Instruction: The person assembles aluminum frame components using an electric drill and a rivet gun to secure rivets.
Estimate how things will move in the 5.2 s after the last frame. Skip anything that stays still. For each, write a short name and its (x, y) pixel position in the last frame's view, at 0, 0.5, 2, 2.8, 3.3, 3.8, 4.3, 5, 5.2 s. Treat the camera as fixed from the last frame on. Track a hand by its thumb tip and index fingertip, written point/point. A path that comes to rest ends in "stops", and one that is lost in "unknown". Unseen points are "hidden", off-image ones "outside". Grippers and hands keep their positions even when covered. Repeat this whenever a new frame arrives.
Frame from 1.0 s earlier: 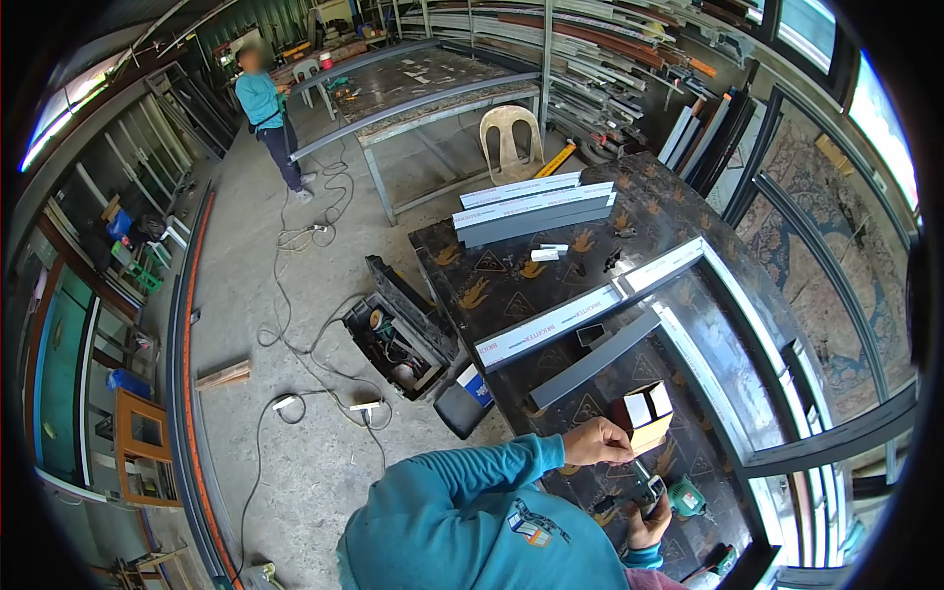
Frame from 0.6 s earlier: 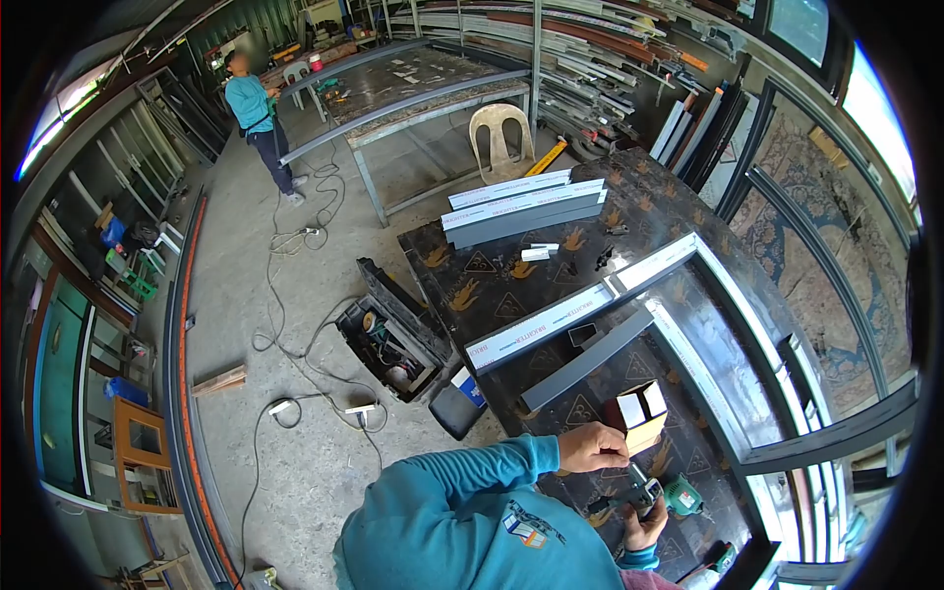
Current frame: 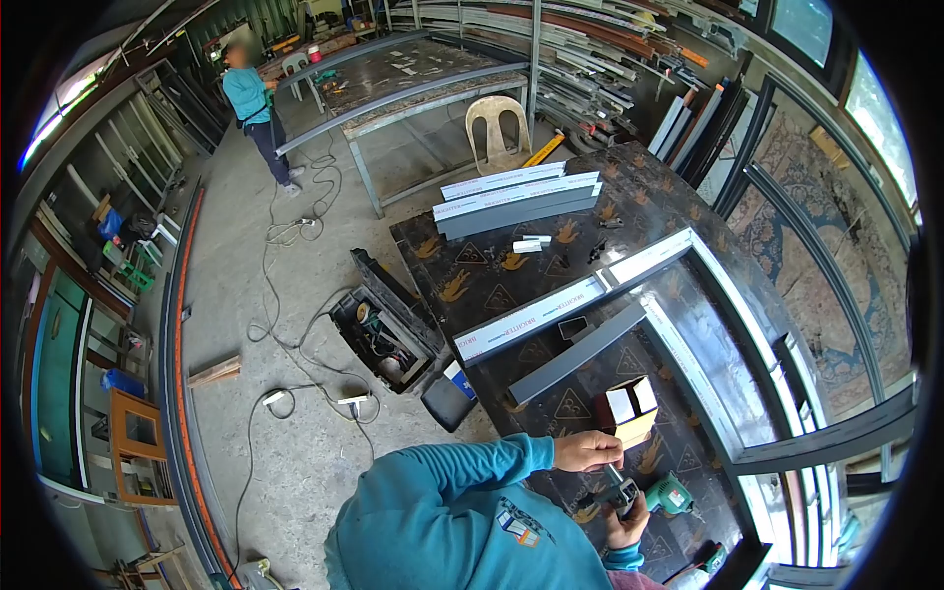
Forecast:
hand rivet gun: (624, 499) (617, 500) (610, 491) (609, 488) (656, 497) (695, 491) (706, 500) (720, 482) (719, 483)
small blind rivet: (608, 463) hidden hidden (606, 453) hidden hidden hidden (751, 480) (750, 479)
left hand: (621, 459)/(616, 469) (628, 482)/(616, 480) (623, 470)/(612, 471) (616, 459)/(611, 454) (670, 493)/(673, 466) (717, 460)/(715, 470) (731, 478)/(733, 477) (733, 464)/(734, 470) (735, 464)/(735, 468)
right hand: (606, 505)/(620, 500) (599, 503)/(610, 492) (592, 501)/(598, 485) (583, 501)/(588, 479) (639, 509)/(654, 485) (708, 509)/(705, 499) (726, 489)/(721, 481) (734, 476)/(721, 479) (732, 476)/(722, 474)

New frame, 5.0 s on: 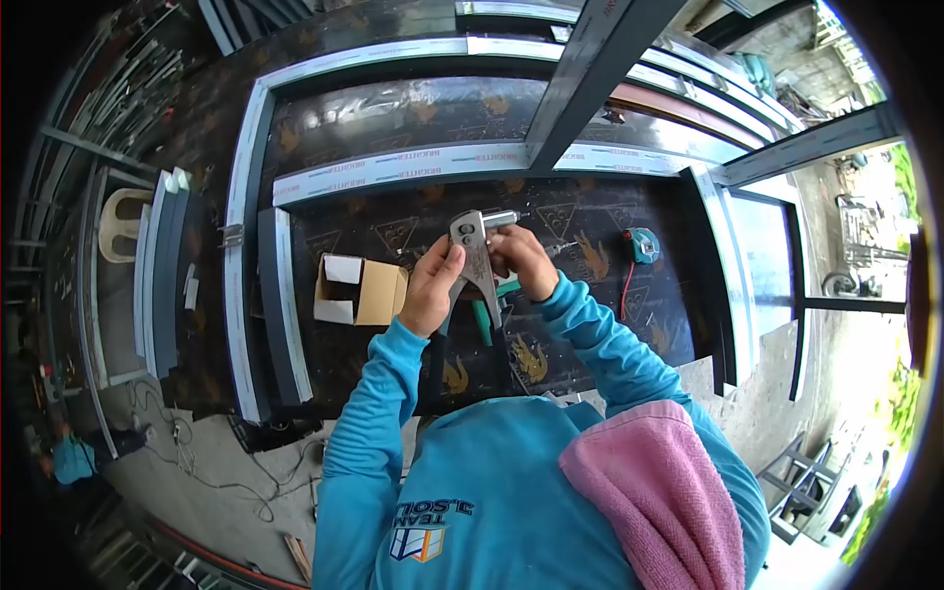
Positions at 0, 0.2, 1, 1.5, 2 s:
hand rivet gun: (478, 271) (483, 267) (501, 199) stops
left hand: (458, 246)/(480, 236) (465, 238)/(484, 228) (490, 157)/(502, 175) (493, 155)/(505, 173) (498, 155)/(509, 171)
right hand: (494, 237)/(484, 257) (495, 235)/(479, 248) (513, 233)/(498, 228) (521, 224)/(486, 230) (532, 200)/(522, 213)

